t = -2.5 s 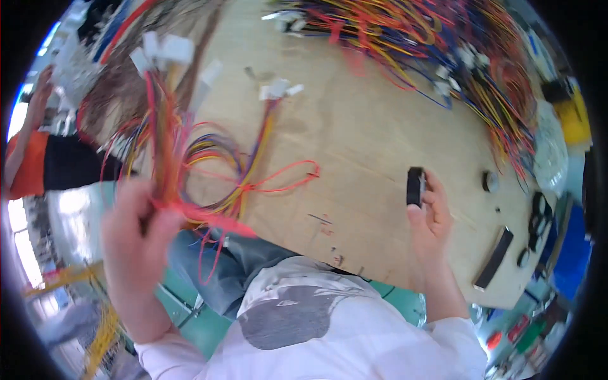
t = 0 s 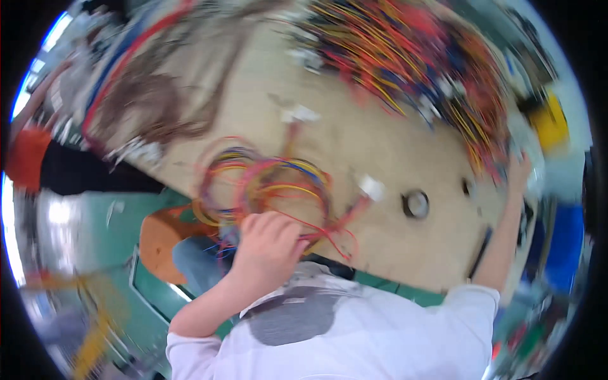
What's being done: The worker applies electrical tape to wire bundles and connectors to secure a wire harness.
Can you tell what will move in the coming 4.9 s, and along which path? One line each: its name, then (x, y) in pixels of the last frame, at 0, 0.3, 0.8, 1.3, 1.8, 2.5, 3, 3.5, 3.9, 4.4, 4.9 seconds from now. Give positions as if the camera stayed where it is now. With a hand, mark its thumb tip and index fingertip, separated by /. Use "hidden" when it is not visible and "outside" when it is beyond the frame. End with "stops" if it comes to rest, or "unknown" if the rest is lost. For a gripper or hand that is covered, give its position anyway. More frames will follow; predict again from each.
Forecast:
black electrical tape roll: (415, 204) (415, 204) (403, 201) (397, 201) (402, 203) (385, 203) (393, 213) (396, 253) (394, 258) (390, 264) (395, 254)
large coiled multicolor wire harness: (285, 201) (297, 205) (291, 206) (289, 206) (285, 193) (298, 211) (300, 205) (291, 201) (290, 203) (300, 209) (300, 210)
left hand: (304, 249)/(302, 235) (350, 248)/(354, 232) (360, 214)/(359, 206) (358, 214)/(361, 208) (380, 186)/(375, 180) (368, 199)/(370, 193) (364, 206)/(366, 201) (362, 197)/(362, 190) (356, 192)/(354, 177) (371, 233)/(381, 221) (372, 248)/(388, 234)
right hand: (516, 157)/(523, 153) (422, 227)/(430, 212) (401, 211)/(404, 194) (393, 221)/(389, 207) (392, 216)/(400, 200) (387, 226)/(384, 214) (391, 217)/(395, 211) (382, 278)/(389, 271) (387, 195)/(387, 190) (385, 281)/(379, 267) (397, 275)/(384, 262)

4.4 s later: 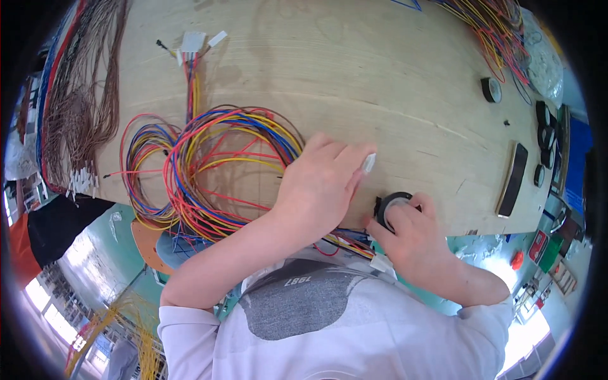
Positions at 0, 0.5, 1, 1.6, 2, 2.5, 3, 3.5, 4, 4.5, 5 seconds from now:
black electrical tape roll: (394, 211) (399, 197) (395, 175) (414, 189) (393, 193) (385, 169) (378, 182) (378, 183) (378, 184) (393, 194) (408, 178)
left hand: (353, 173)/(365, 153) (360, 196)/(381, 169) (371, 178)/(371, 164) (359, 179)/(358, 174) (364, 191)/(367, 189) (337, 172)/(335, 168) (339, 171)/(330, 168) (337, 169)/(333, 165) (335, 166)/(330, 164) (338, 161)/(334, 159) (338, 169)/(336, 166)
right hand: (390, 238)/(378, 218) (406, 230)/(383, 213) (406, 204)/(393, 157) (405, 197)/(402, 179) (380, 181)/(385, 192) (373, 169)/(378, 175) (369, 173)/(379, 187) (372, 172)/(383, 186) (371, 172)/(382, 186) (372, 166)/(385, 182) (392, 179)/(396, 179)

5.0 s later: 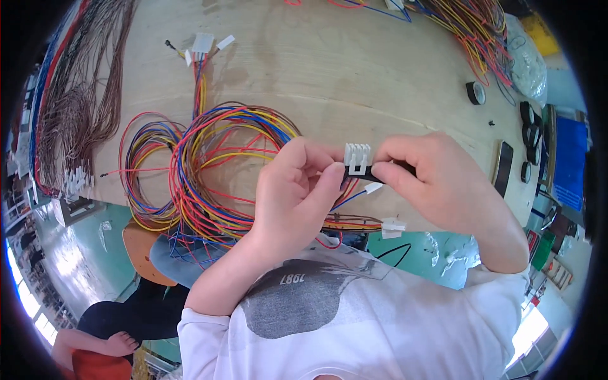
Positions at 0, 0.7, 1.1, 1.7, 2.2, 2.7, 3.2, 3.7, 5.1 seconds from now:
black electrical tape roll: (403, 172) (330, 157) (336, 168) (298, 162) (210, 169) (261, 245) (286, 305) (318, 288) (306, 178)
large coiled multicolor wire harness: (237, 171) (232, 175) (229, 177) (227, 182) (223, 182) (221, 183) (207, 195) (217, 192) (221, 189)
left hand: (339, 165)/(337, 162) (325, 166)/(321, 168) (332, 167)/(328, 167) (310, 164)/(336, 156) (202, 205)/(259, 151) (301, 303)/(255, 192) (317, 295)/(277, 276) (332, 264)/(313, 257) (327, 193)/(292, 180)
right hand: (389, 173)/(392, 174) (361, 151)/(350, 133) (355, 170)/(344, 160) (345, 212)/(339, 191) (348, 208)/(348, 188) (331, 202)/(332, 185) (310, 204)/(310, 194) (300, 181)/(303, 176) (316, 171)/(321, 169)

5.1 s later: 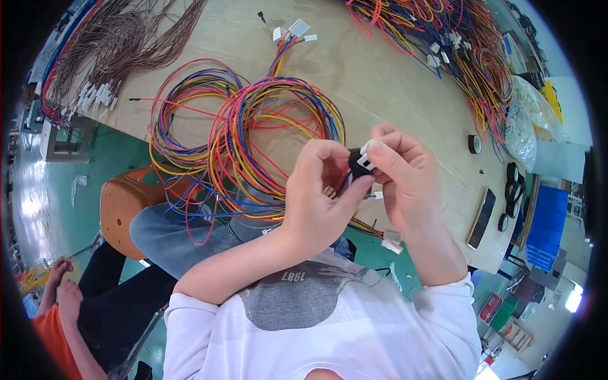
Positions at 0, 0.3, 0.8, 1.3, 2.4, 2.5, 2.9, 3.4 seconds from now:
black electrical tape roll: (353, 161) (351, 161) (355, 162) (355, 243) (358, 151) (355, 164) (349, 151) (327, 153)
large coiled multicolor wire harness: (276, 147) (282, 148) (279, 142) (281, 146) (277, 146) (276, 146) (275, 150) (263, 151)
left hand: (364, 180)/(344, 158) (341, 195)/(363, 176) (349, 196)/(372, 179) (355, 225)/(366, 207) (368, 214)/(377, 197) (370, 207)/(365, 193) (368, 167)/(356, 147) (343, 168)/(350, 146)
right hand: (377, 149)/(376, 151) (375, 140)/(375, 145) (381, 141)/(381, 148) (367, 171)/(374, 178) (385, 149)/(386, 164) (383, 151)/(385, 166) (385, 163)/(384, 166) (386, 168)/(387, 173)

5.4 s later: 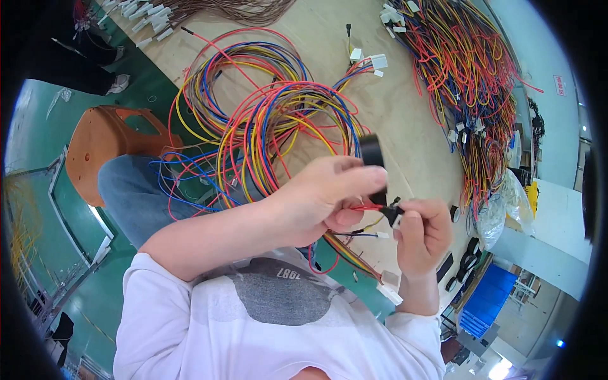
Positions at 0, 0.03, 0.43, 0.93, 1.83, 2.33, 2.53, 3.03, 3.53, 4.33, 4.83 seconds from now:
black electrical tape roll: (371, 158) (363, 153) (382, 228) (401, 217) (373, 249) (382, 241) (382, 239) (385, 220) (388, 197) (383, 244) (391, 180)
large coiled multicolor wire harness: (290, 152) (286, 148) (283, 140) (283, 133) (277, 140) (280, 138) (282, 136) (281, 138) (279, 135) stops
left hand: (382, 175)/(377, 185) (385, 185)/(380, 181) (377, 219)/(374, 203) (367, 211)/(360, 195) (391, 226)/(389, 210) (388, 214)/(388, 209) (385, 218)/(384, 213) (377, 235)/(396, 203) (374, 225)/(386, 218) (375, 236)/(398, 222) (383, 212)/(379, 189)
right hand: (408, 213)/(406, 208) (411, 213)/(408, 208) (398, 198)/(400, 195) (419, 208)/(424, 209) (412, 202)/(417, 203) (414, 200)/(421, 185) (411, 196)/(423, 183) (409, 193)/(421, 179) (419, 189)/(429, 180) (418, 192)/(424, 190) (411, 201)/(428, 196)

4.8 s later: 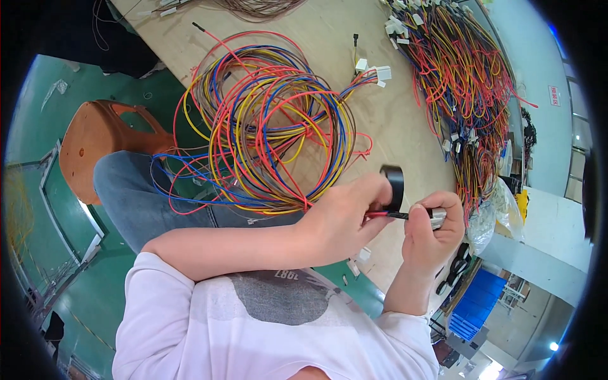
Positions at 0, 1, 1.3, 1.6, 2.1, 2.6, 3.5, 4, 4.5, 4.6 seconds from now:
black electrical tape roll: (391, 188) (375, 227) (385, 219) (388, 184) (382, 228) (361, 161) (391, 207) (366, 159) (381, 187) (374, 179)
left hand: (383, 218)/(380, 196) (381, 221)/(379, 211) (372, 221)/(367, 198) (393, 222)/(392, 178) (381, 248)/(383, 206) (388, 212)/(388, 175) (368, 228)/(362, 189) (388, 193)/(389, 173) (376, 222)/(381, 163) (389, 210)/(386, 175)
right hand: (410, 209)/(426, 204) (396, 213)/(402, 205) (419, 211)/(417, 210) (400, 217)/(408, 208) (408, 214)/(421, 208) (430, 211)/(434, 213) (421, 206)/(427, 203) (423, 211)/(431, 213) (420, 211)/(431, 210) (429, 213)/(432, 212)

